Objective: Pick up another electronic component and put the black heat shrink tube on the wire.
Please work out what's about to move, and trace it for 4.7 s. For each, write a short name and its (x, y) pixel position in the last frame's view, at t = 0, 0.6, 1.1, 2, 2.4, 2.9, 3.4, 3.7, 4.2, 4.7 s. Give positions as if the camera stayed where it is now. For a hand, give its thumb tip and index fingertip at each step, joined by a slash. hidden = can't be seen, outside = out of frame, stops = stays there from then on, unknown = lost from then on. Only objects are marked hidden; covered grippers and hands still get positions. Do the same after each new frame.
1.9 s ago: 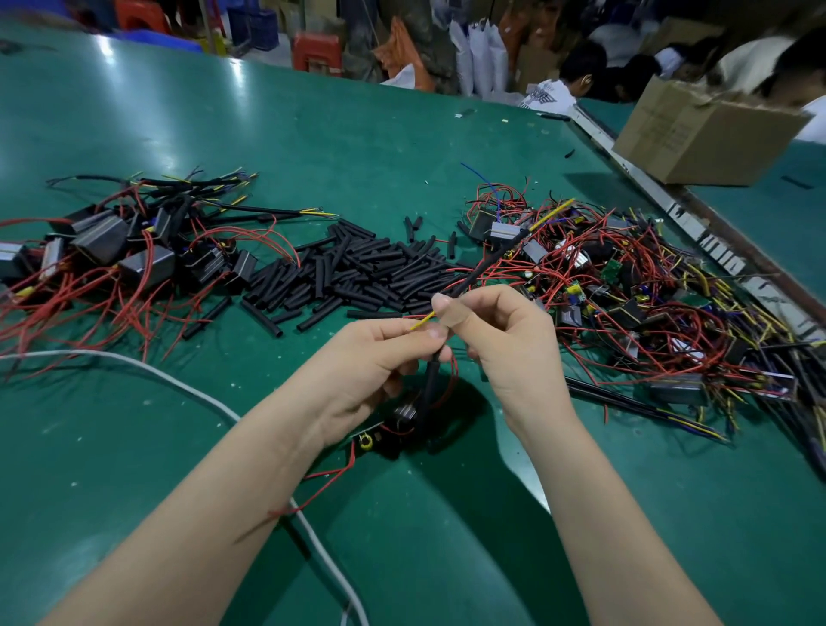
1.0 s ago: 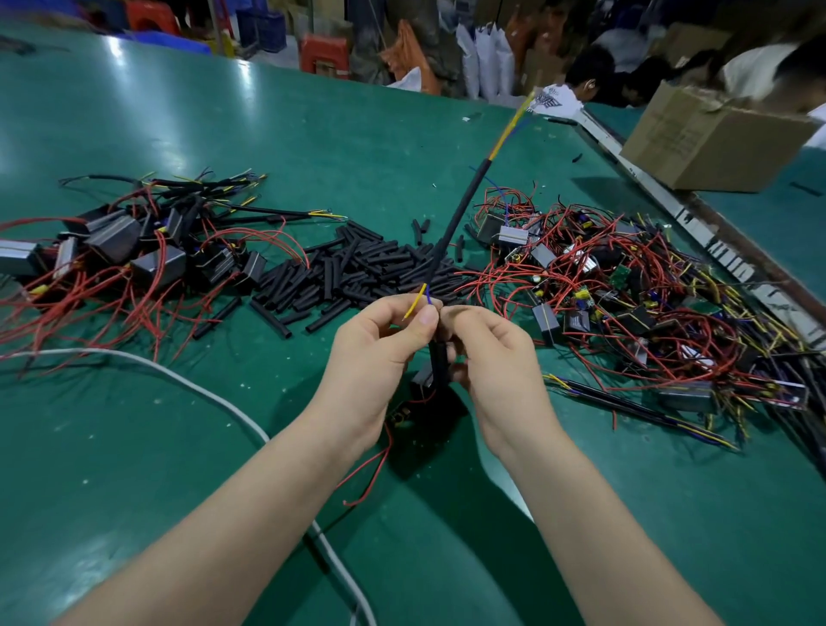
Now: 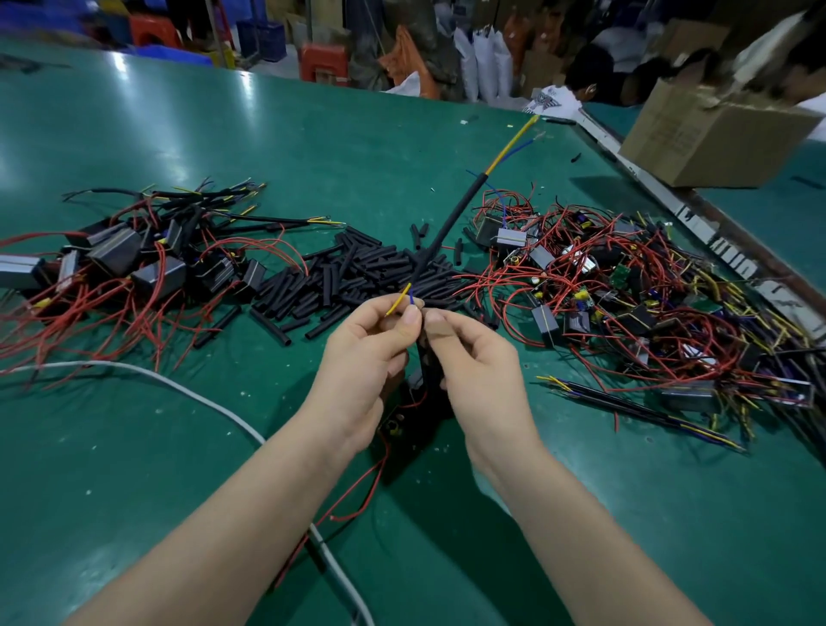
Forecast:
electronic component with black sleeved cable: (423, 263) (439, 348) (443, 346) (443, 311) (439, 304) (450, 312) (442, 333) (446, 317) (480, 288) (473, 291)
small grey component with red wires: hidden (457, 399) (461, 402) hidden hidden (460, 394) (461, 393) (474, 388) (486, 378) (481, 381)
left hand: (417, 313)/(422, 303) (435, 309)/(431, 304) (446, 309)/(434, 301) (437, 325)/(441, 329) (431, 337)/(422, 338) (449, 328)/(457, 332) (445, 333)/(464, 333) (447, 332)/(456, 338) (466, 371)/(456, 374) (438, 315)/(436, 320)
right hand: (425, 314)/(406, 311) (432, 303)/(414, 309) (443, 306)/(422, 314) (439, 307)/(431, 318) (440, 308)/(425, 324) (446, 296)/(430, 314) (459, 301)/(431, 310) (488, 281)/(450, 299) (496, 271)/(495, 282) (480, 285)/(480, 284)

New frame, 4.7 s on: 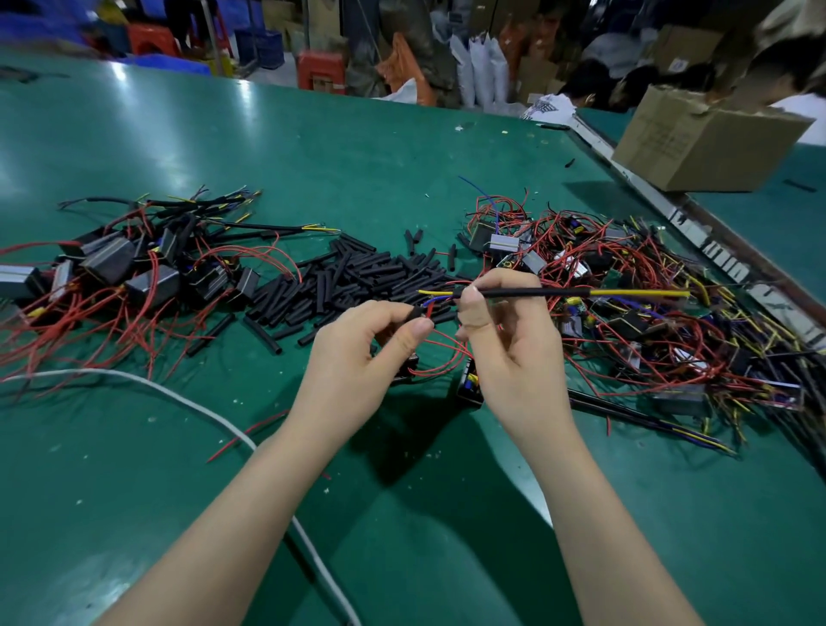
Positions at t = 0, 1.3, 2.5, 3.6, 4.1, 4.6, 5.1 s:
electronic component with black sleeved cable: (462, 294) (452, 301) (490, 304) (475, 297) (475, 297) (469, 303) (467, 309)
left hand: (428, 319)/(427, 324) (444, 318)/(444, 320) (432, 324)/(443, 333) (422, 334)/(423, 321) (410, 306)/(424, 298) (414, 307)/(426, 313) (433, 315)/(431, 333)
right hand: (468, 289)/(468, 287) (458, 299)/(453, 294) (509, 280)/(518, 258) (450, 294)/(448, 302) (443, 299)/(440, 301) (439, 312)/(430, 321) (436, 317)/(432, 332)

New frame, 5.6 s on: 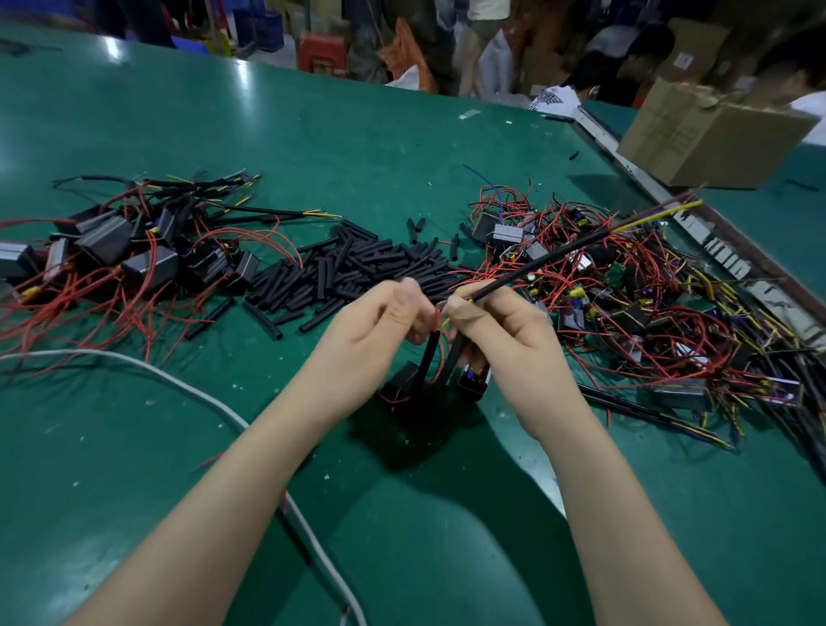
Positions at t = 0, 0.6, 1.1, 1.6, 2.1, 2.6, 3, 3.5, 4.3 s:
electronic component with black sleeved cable: (480, 294) (492, 298) (480, 313) (475, 316) (467, 309) (466, 313) (463, 317) (474, 300) (473, 299)
left hand: (422, 290)/(437, 324) (445, 329)/(432, 340) (442, 337)/(429, 336) (439, 340)/(432, 348) (436, 346)/(429, 347) (434, 334)/(427, 336) (434, 338)/(426, 334) (434, 344)/(433, 341) (443, 356)/(441, 326)
right hand: (448, 301)/(445, 309) (457, 304)/(458, 314) (453, 328)/(449, 338) (442, 329)/(441, 347) (440, 314)/(436, 327) (440, 314)/(433, 330) (437, 323)/(430, 342) (448, 306)/(423, 313) (452, 298)/(454, 299)

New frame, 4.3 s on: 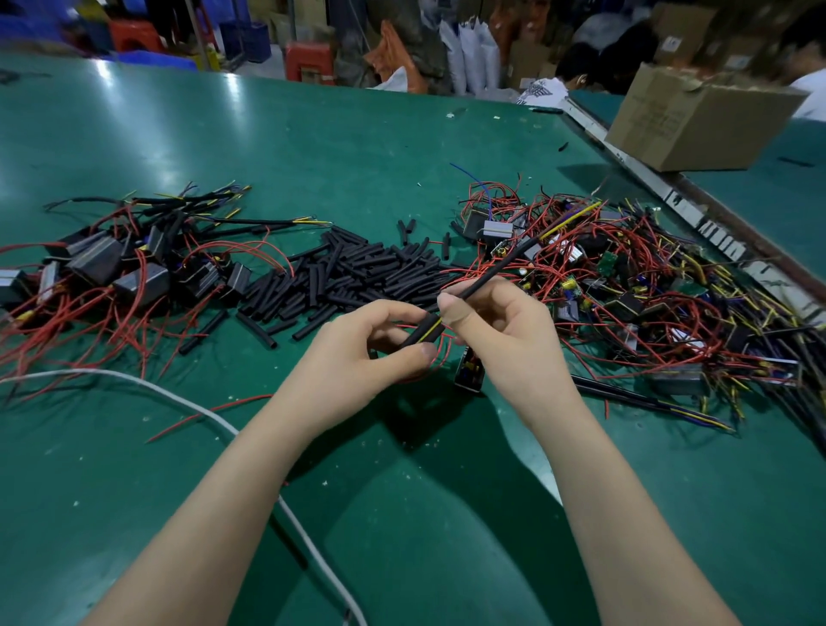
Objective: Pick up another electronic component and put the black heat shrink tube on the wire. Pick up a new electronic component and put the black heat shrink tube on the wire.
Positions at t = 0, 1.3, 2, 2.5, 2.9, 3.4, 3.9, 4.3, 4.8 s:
electronic component with black sleeved cable: (462, 297) (260, 179) (48, 137) (158, 239) hidden hidden hidden hidden hidden
left hand: (436, 356)/(432, 326) (260, 183)/(284, 200) (69, 126)/(81, 125) (197, 212)/(166, 181) (240, 195)/(247, 182) (426, 269)/(429, 298) (455, 289)/(469, 297) (468, 286)/(491, 312) (447, 288)/(489, 321)
right hand: (441, 297)/(443, 298) (384, 284)/(365, 265) (73, 251)/(89, 260) (129, 288)/(144, 273) (236, 263)/(228, 245) (411, 266)/(419, 254) (460, 260)/(439, 273) (436, 268)/(433, 281) (427, 279)/(427, 292)

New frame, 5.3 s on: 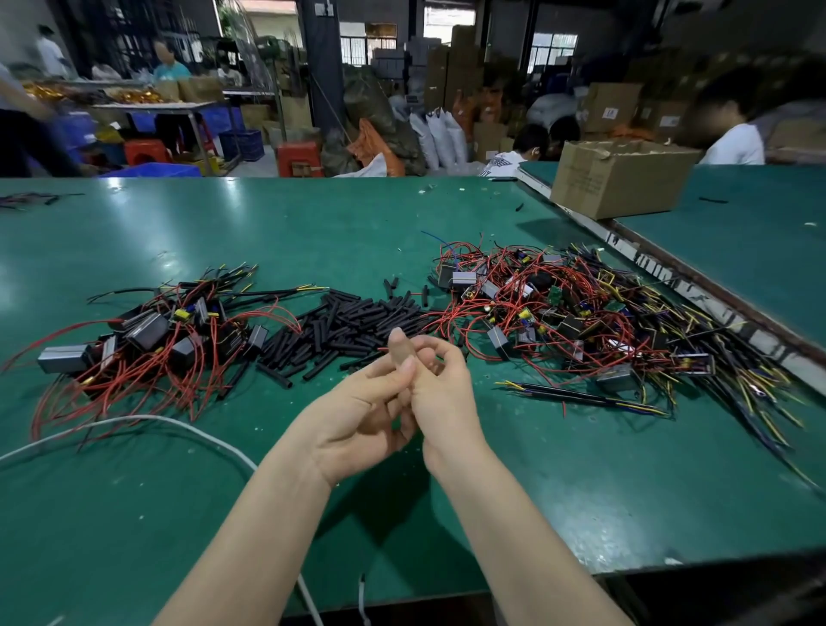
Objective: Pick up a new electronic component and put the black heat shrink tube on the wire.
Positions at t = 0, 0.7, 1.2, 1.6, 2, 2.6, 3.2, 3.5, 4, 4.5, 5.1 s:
small grey component with red wires: (453, 390) (453, 390) (446, 384) (426, 366) (441, 372) (441, 358) (445, 342) (447, 343) (458, 352) (455, 346) (457, 313)
left hand: (419, 370)/(433, 351) (402, 375)/(406, 358) (404, 376)/(416, 367) (449, 370)/(443, 350) (463, 382)/(456, 363) (430, 340)/(440, 334) (432, 334)/(438, 323) (433, 336)/(434, 325) (443, 340)/(442, 339) (442, 340)/(452, 348) (440, 355)/(453, 344)
right hand: (392, 328)/(407, 340) (495, 359)/(492, 358) (451, 384)/(453, 385) (437, 388)/(439, 374) (454, 361)/(455, 364) (453, 372)/(462, 352) (462, 358)/(460, 357) (509, 337)/(492, 340) (530, 335)/(521, 336) (463, 359)/(464, 345) (493, 315)/(497, 301)

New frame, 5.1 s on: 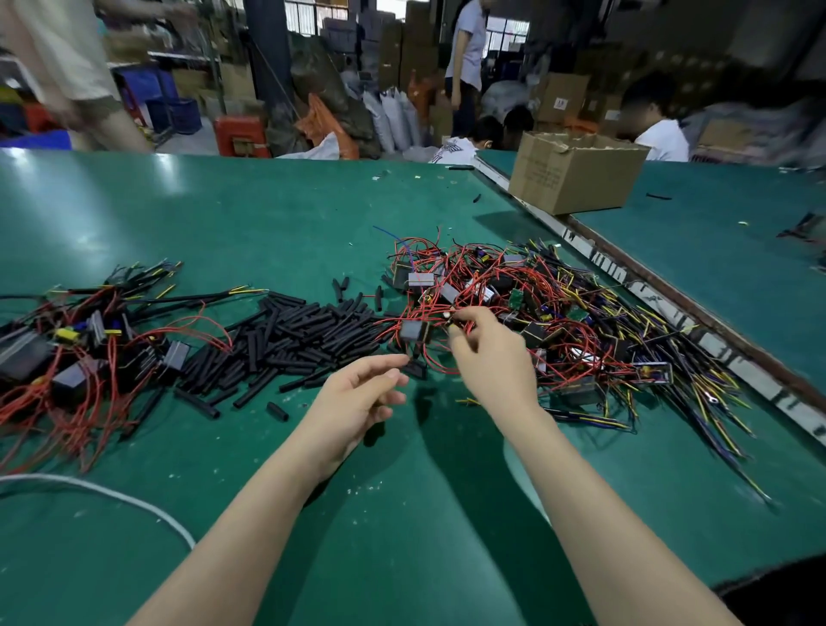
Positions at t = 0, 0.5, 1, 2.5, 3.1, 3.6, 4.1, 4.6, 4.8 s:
small grey component with red wires: (413, 330) (423, 369) stops
small grey component with red wires: hidden hidden (497, 275) (487, 355) (388, 398) (372, 399) (378, 382) (392, 388) (398, 391)
larger grey component with tangled red wires: (580, 392) (580, 392) (580, 392) (580, 392) (580, 392) (546, 370) (544, 427) (550, 431) (585, 416)
left hand: (396, 373)/(409, 360) (393, 375)/(407, 364) (394, 376)/(408, 364) (391, 358)/(413, 354) (394, 369)/(403, 370) (377, 350)/(397, 364) (375, 346)/(375, 343) (478, 365)/(470, 334) (542, 372)/(526, 359)
right hand: (453, 326)/(456, 310) (452, 338)/(474, 344) (503, 271)/(501, 279) (518, 321)/(500, 307) (464, 332)/(445, 314) (600, 287)/(579, 273) (563, 301)/(568, 299) (519, 370)/(535, 387) (590, 320)/(576, 338)

